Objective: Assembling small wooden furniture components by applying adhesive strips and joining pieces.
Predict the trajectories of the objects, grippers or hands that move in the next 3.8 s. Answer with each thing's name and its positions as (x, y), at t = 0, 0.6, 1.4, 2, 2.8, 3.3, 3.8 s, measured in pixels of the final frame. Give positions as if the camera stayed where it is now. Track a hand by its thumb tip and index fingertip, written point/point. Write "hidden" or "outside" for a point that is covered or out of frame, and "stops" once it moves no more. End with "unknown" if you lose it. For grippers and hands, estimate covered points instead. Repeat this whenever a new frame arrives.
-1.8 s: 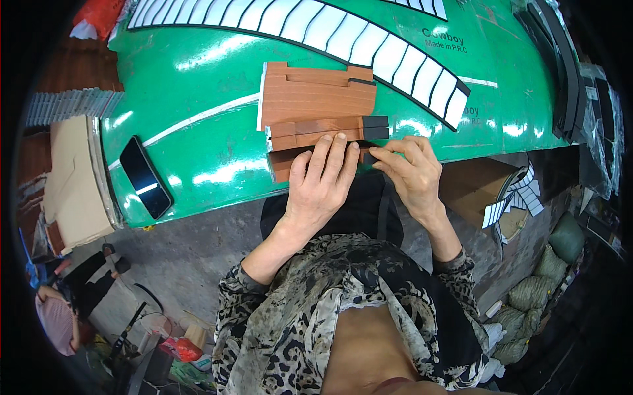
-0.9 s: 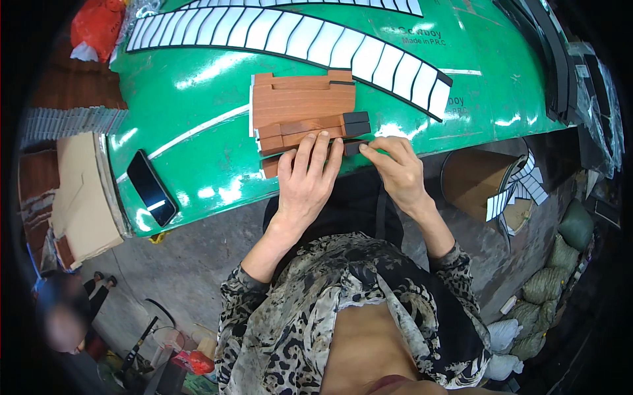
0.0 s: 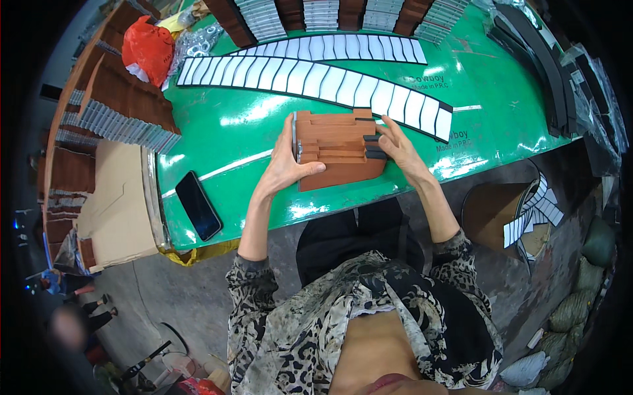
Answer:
stack of brown wooden panels: (338, 148) (342, 171) (351, 156) stops
white striped backing strip: (331, 47) (331, 47) (325, 47) (438, 16) (565, 172) (549, 204) (544, 177)
left hand: (328, 172)/(291, 116) (335, 207)/(293, 147) (313, 167)/(282, 130) (308, 113)/(308, 101) (297, 111)/(301, 99) (441, 189)/(456, 187) (450, 183)/(460, 180)
right hand: (377, 138)/(382, 120) (398, 165)/(384, 135) (406, 65)/(403, 53) (508, 76)/(507, 70) (548, 217)/(548, 213) (529, 212)/(528, 213) (525, 169)/(524, 169)

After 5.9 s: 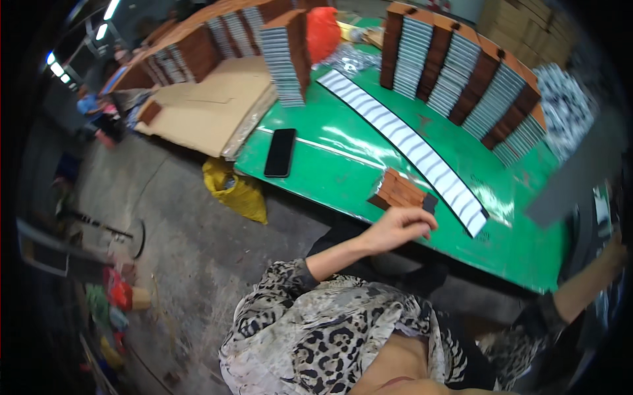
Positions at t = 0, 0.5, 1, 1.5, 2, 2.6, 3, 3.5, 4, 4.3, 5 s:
long black foam adhesive sheet: hidden hidden (509, 45) (433, 157) (431, 163) (434, 166) (424, 171) (441, 166) (458, 169) (454, 171) (452, 166)
left hand: (436, 231)/(443, 230) (392, 160)/(399, 150) (388, 131)/(387, 108) (401, 140)/(413, 121) (416, 143)/(421, 124) (438, 168)/(447, 150) (424, 158)/(432, 142) (367, 125)/(360, 110) (379, 124)/(378, 125) (378, 124)/(380, 129) (379, 125)/(384, 127)

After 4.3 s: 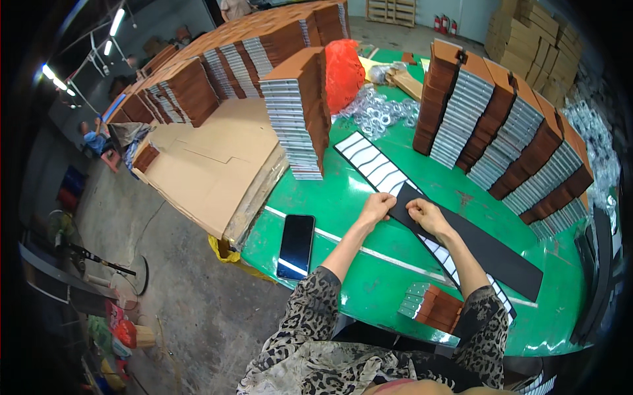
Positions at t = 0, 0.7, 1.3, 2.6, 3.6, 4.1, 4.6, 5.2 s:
long black foam adhesive sheet: (475, 242) (475, 240) (474, 232) (474, 231) (470, 226) stops
small black foam pad: hidden hidden hidden (401, 212) (425, 242) (427, 340) (419, 361) (494, 317)
left hand: (394, 199)/(395, 202) (397, 204)/(402, 205) (397, 207)/(401, 206) (398, 221)/(401, 199) (417, 245)/(420, 243) (412, 342)/(420, 334) (408, 363)/(418, 355) (410, 321)/(418, 268)
right hand: (409, 211)/(407, 208) (408, 199)/(410, 209) (408, 202)/(410, 212) (403, 216)/(406, 218) (435, 250)/(434, 242) (426, 347)/(430, 332) (417, 365)/(424, 356) (491, 321)/(490, 312)

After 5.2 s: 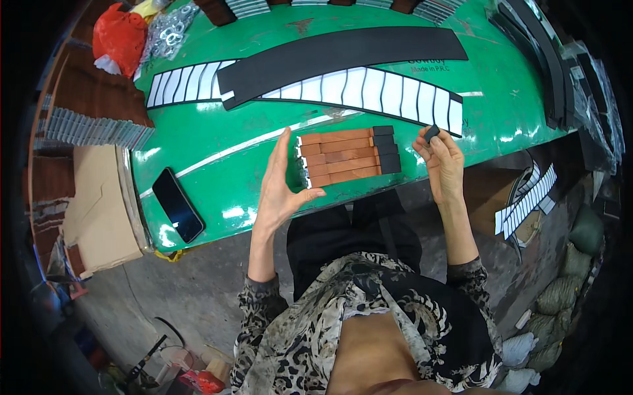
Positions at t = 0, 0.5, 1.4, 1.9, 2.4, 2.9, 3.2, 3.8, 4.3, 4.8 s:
stack of brown wooden panels: (348, 156) (338, 164) (337, 166) (335, 167) (338, 157) stops
small black foam pad: (431, 133) (321, 140) (307, 142) stops
small black foam pad: hidden hidden hidden hidden hidden (242, 103) (244, 101) (265, 123) (319, 170) (332, 187)
left hand: (326, 194)/(286, 133) (338, 200)/(304, 143) (340, 203)/(307, 145) (339, 201)/(308, 146) (287, 157)/(263, 127) (240, 111)/(230, 99) (240, 111)/(232, 97) (256, 132)/(246, 122) (312, 175)/(307, 176) (339, 212)/(321, 188)
right hand: (432, 140)/(425, 130) (335, 148)/(330, 133) (328, 148)/(319, 134) (329, 149)/(318, 136) (350, 115)/(339, 99) (250, 100)/(245, 93) (252, 109)/(244, 97) (278, 135)/(275, 119) (337, 174)/(328, 157) (347, 189)/(341, 180)

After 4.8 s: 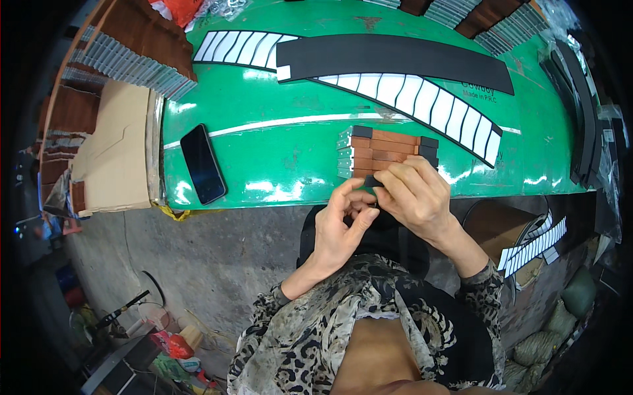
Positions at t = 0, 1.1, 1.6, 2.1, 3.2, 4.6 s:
stack of brown wooden panels: (388, 153) (394, 163) (394, 166) (384, 170) (381, 172) (391, 163)
small black foam pad: (373, 181) (461, 137) (462, 138) (384, 159) (360, 156) (366, 151)
left hand: (371, 208)/(358, 180) (373, 194)/(345, 157) (371, 195)/(346, 167) (357, 199)/(349, 153) (362, 197)/(353, 157) (295, 101)/(284, 82)
right hand: (385, 187)/(384, 176) (461, 143)/(452, 138) (467, 144)/(459, 136) (393, 171)/(393, 153) (378, 166)/(373, 150) (289, 67)/(304, 59)

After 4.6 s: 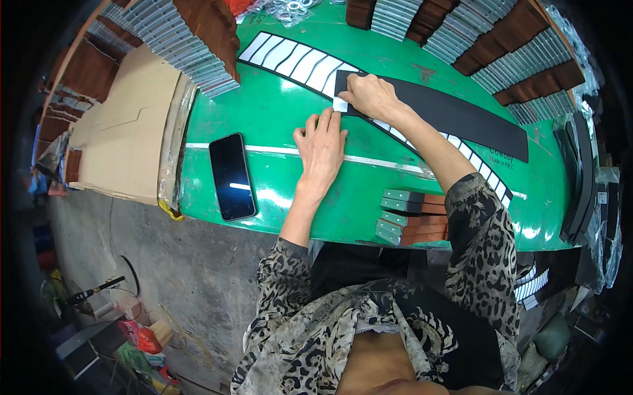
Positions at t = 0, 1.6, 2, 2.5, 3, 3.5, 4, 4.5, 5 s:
stack of brown wooden panels: (415, 218) (415, 218) (415, 218) (415, 218) (415, 218) (420, 213) (421, 212) (424, 213) (427, 213)
small black foam pad: hidden (417, 261) (420, 275) (419, 289) (422, 263) (410, 222) (407, 219) stops
left hand: (342, 134)/(336, 112) (410, 271)/(411, 257) (413, 277)/(416, 269) (411, 291)/(417, 284) (389, 276)/(404, 247) (398, 243)/(396, 217) (400, 245)/(397, 217) unknown
right hand: (342, 97)/(357, 93) (421, 259)/(422, 236) (426, 275)/(426, 255) (424, 296)/(415, 279) (425, 270)/(425, 257) (417, 228)/(419, 217) (416, 225)/(416, 215) (415, 226)/(416, 214) (428, 230)/(425, 220)

